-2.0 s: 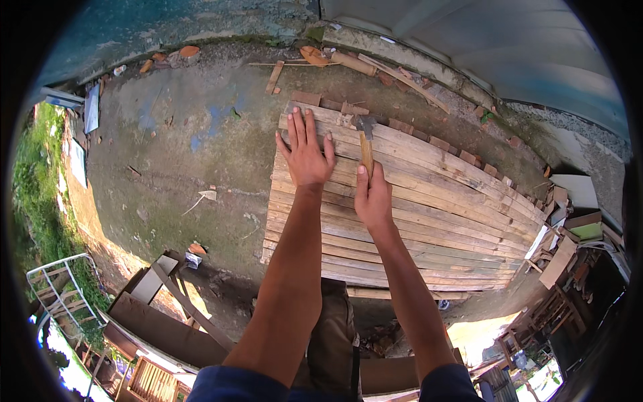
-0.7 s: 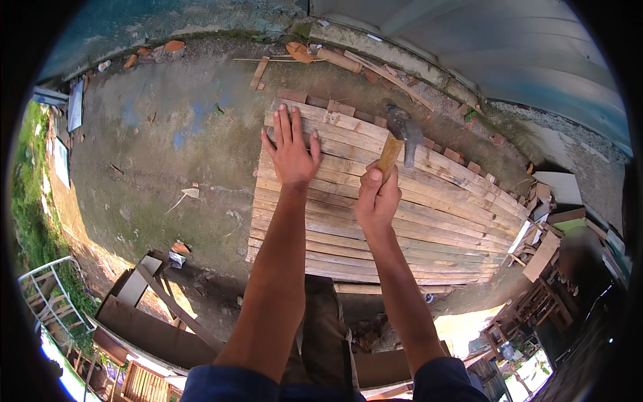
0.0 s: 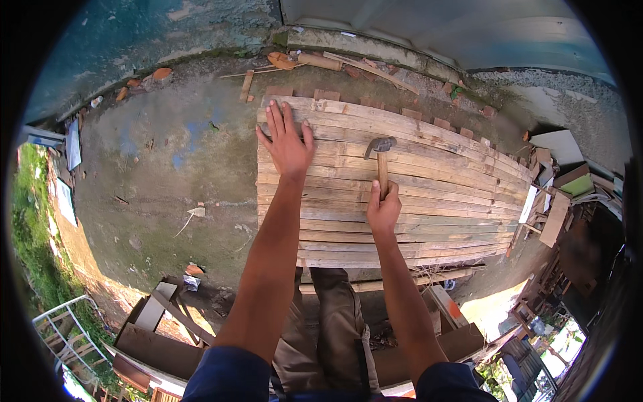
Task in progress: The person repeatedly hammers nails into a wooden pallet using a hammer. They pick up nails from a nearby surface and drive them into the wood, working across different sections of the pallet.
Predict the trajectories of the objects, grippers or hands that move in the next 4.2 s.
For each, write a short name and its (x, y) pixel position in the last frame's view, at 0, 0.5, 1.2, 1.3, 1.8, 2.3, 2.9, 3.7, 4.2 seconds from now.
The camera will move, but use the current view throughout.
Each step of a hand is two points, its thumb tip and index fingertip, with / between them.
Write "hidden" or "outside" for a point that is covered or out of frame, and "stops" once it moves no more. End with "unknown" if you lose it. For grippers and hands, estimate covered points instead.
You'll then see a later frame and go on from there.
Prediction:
claw hammer with wooden handle: (382, 167) (389, 200) (389, 200) (389, 200) (389, 200) (389, 200) (389, 200) (389, 200) (373, 179)
small metal nails: hidden hidden hidden hidden hidden hidden (477, 358) (399, 320) (339, 229)
left hand: (303, 123)/(284, 103) (286, 219)/(291, 211) (490, 361)/(489, 356) (490, 363)/(489, 358) (488, 366)/(486, 362) (481, 361)/(479, 358) (468, 368)/(479, 361) (391, 329)/(398, 321) (346, 225)/(343, 224)
right hand: (375, 182)/(381, 185) (404, 258)/(406, 255) (455, 384)/(451, 379) (450, 380)/(447, 377) (445, 363)/(443, 362) (442, 363)/(440, 362) (476, 356)/(475, 353) (405, 317)/(405, 309) (365, 205)/(380, 191)

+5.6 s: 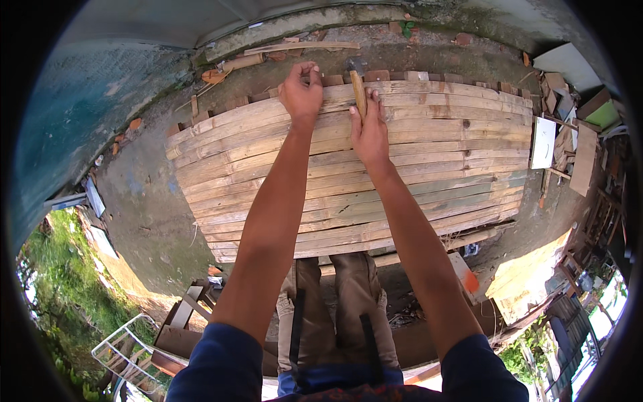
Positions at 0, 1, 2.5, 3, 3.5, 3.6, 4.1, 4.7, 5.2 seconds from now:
claw hammer with wooden handle: (359, 92) (353, 91) (356, 109) (378, 106) (382, 137) (382, 139) (375, 135) (360, 123) (354, 124)
small metal nails: (313, 68) (327, 89) (331, 92) (332, 91) (324, 73) (326, 69) (322, 66) stops
left hand: (315, 69)/(311, 66) (329, 90)/(325, 85) (329, 94)/(327, 88) (331, 94)/(328, 88) (323, 79)/(319, 82) (326, 73)/(318, 80) (320, 68)/(314, 81) stops
right hand: (351, 110)/(370, 92) (348, 109)/(366, 91) (351, 136)/(361, 120) (370, 124)/(376, 120) (370, 156)/(375, 152) (369, 158)/(375, 154) (361, 157)/(368, 152) (352, 149)/(353, 143) (348, 150)/(351, 148)

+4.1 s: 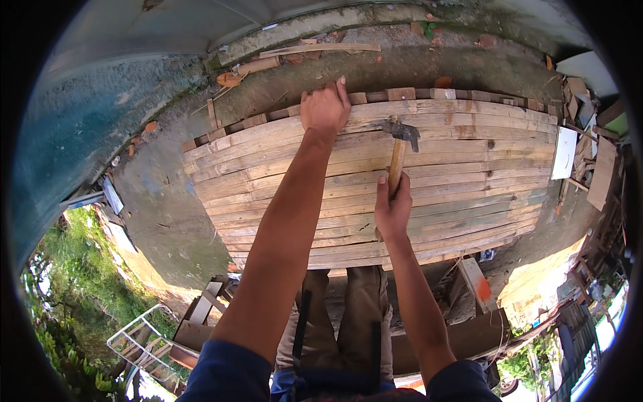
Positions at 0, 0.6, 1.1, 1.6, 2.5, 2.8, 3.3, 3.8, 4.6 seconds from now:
claw hammer with wooden handle: (398, 157) (383, 148) (377, 151) (383, 149) (391, 163) (385, 160) (384, 149) (368, 153) (367, 181)
left hand: (341, 81)/(335, 93) (337, 79)/(332, 97) (340, 82)/(335, 97) (339, 83)/(337, 96) (339, 86)/(337, 100) (339, 85)/(337, 99) (338, 80)/(336, 94) (337, 81)/(336, 95) (326, 78)/(321, 90)
right hand: (383, 179)/(390, 171) (374, 173)/(375, 165) (370, 174)/(373, 170) (375, 172)/(379, 169) (373, 180)/(381, 172) (368, 184)/(378, 174) (379, 179)/(385, 172) (367, 175)/(376, 164) (360, 210)/(370, 203)

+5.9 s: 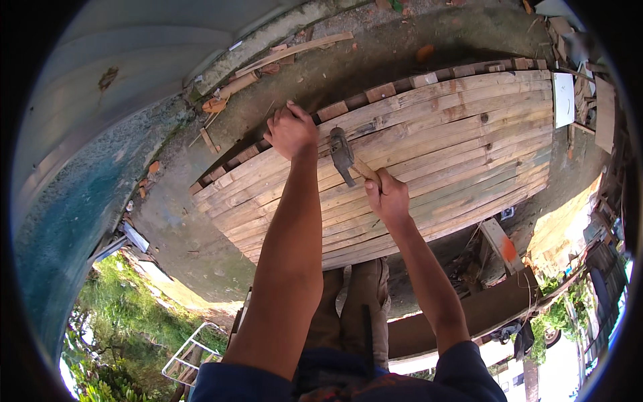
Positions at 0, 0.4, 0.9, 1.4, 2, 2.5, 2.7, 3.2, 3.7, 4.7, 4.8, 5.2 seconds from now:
claw hammer with wooden handle: (356, 165) (351, 196) (361, 162) (347, 169) (340, 164) (366, 167) (350, 179) (353, 162) (381, 182) (365, 62) (361, 58) (356, 126)
right hand: (358, 182)/(374, 183) (357, 197)/(371, 189) (370, 186)/(374, 178) (374, 185)/(375, 182) (375, 180)/(381, 185) (386, 179)/(391, 178) (379, 185)/(387, 180) (374, 186)/(387, 180) (382, 203)/(389, 202) (349, 85)/(353, 94) (347, 85)/(353, 95) (363, 150)/(374, 151)

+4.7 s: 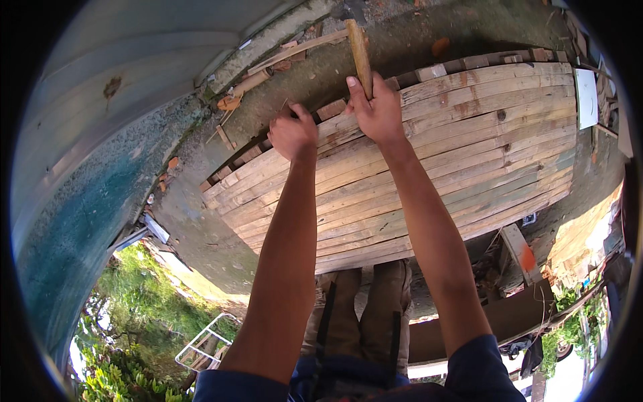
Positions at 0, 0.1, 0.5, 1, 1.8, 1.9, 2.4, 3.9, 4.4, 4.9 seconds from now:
claw hammer with wooden handle: (359, 55) (355, 52) (354, 130) (356, 189) (361, 190) (359, 153) (356, 153) (423, 190) (423, 203) (423, 203)
left hand: (292, 104)/(292, 114) (293, 105)/(293, 116) (295, 108)/(298, 116) (294, 108)/(297, 116) (293, 107)/(295, 114) (292, 106)/(295, 113) (284, 103)/(289, 110) (314, 195)/(306, 176) (339, 315)/(348, 295) (485, 376)/(489, 364)
right hand: (348, 81)/(355, 90) (346, 81)/(355, 92) (367, 150)/(379, 150) (384, 184)/(394, 183) (385, 180)/(392, 179) (386, 178)/(392, 177) (382, 179)/(389, 177) (416, 206)/(427, 199) (469, 348)/(475, 338) (474, 370)/(476, 364)

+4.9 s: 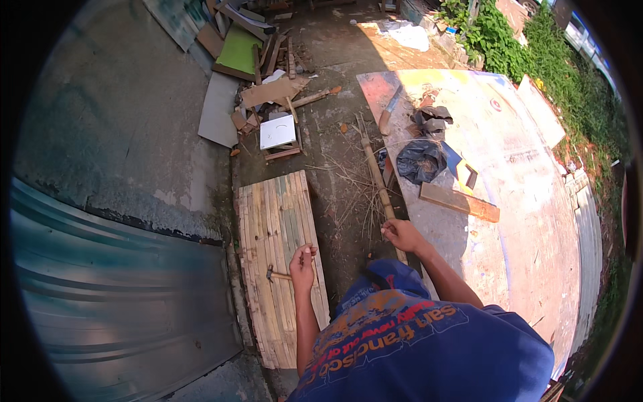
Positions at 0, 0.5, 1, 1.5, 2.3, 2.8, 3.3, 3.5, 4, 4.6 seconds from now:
small metal nails: hidden hidden hidden hidden (426, 165) (362, 206) (313, 260) (301, 297) (295, 341) (280, 324)
left hand: (306, 249)/(311, 245) (352, 211)/(356, 211) (362, 202)/(365, 203) (368, 202)/(371, 204) (373, 206)/(376, 208) (358, 207)/(357, 204) (310, 263)/(314, 261) (296, 299)/(300, 295) (290, 342)/(292, 341) (277, 324)/(277, 323)
right hand: (384, 231)/(386, 228) (429, 183)/(429, 181) (418, 173)/(419, 167) (422, 170)/(422, 171) (426, 163)/(423, 165) (364, 203)/(361, 210) (317, 250)/(320, 257) (315, 266)/(317, 271) (300, 284)/(299, 277) (300, 291)/(300, 287)

